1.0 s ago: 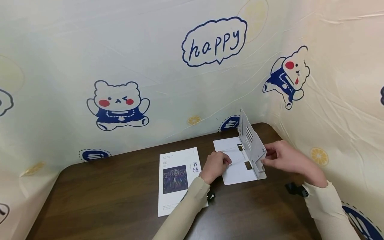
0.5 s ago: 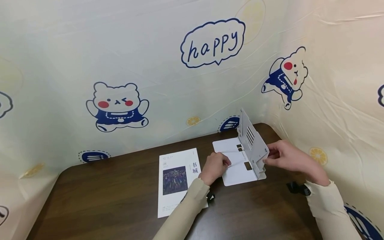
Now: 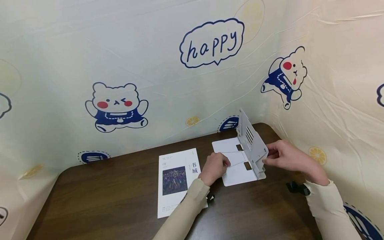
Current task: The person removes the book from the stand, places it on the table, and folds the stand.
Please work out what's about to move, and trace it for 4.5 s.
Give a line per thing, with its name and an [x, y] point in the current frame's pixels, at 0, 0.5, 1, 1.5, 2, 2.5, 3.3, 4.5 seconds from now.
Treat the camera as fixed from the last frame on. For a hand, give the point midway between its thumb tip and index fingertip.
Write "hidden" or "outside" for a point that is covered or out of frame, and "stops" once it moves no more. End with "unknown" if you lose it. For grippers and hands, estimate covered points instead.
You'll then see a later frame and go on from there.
white folding book stand with cartoon print: [244, 154] [243, 154] [239, 155] [234, 153] [232, 154] [231, 156] [232, 159] [231, 161]
left hand: [222, 166] [222, 166] [222, 167] [223, 168] [221, 164] [204, 147] [200, 154] [199, 162]
right hand: [254, 159] [253, 160] [243, 162] [234, 169] [229, 174] [226, 176] [223, 183] [224, 184]

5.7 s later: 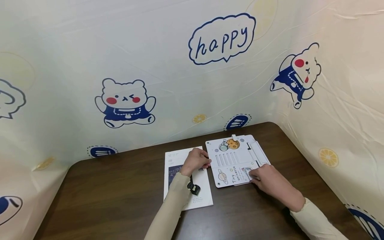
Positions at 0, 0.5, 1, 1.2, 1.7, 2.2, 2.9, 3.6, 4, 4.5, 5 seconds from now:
right hand: [247, 182] [245, 179] [239, 156] [235, 149] [228, 135] [227, 132] [227, 136] stops

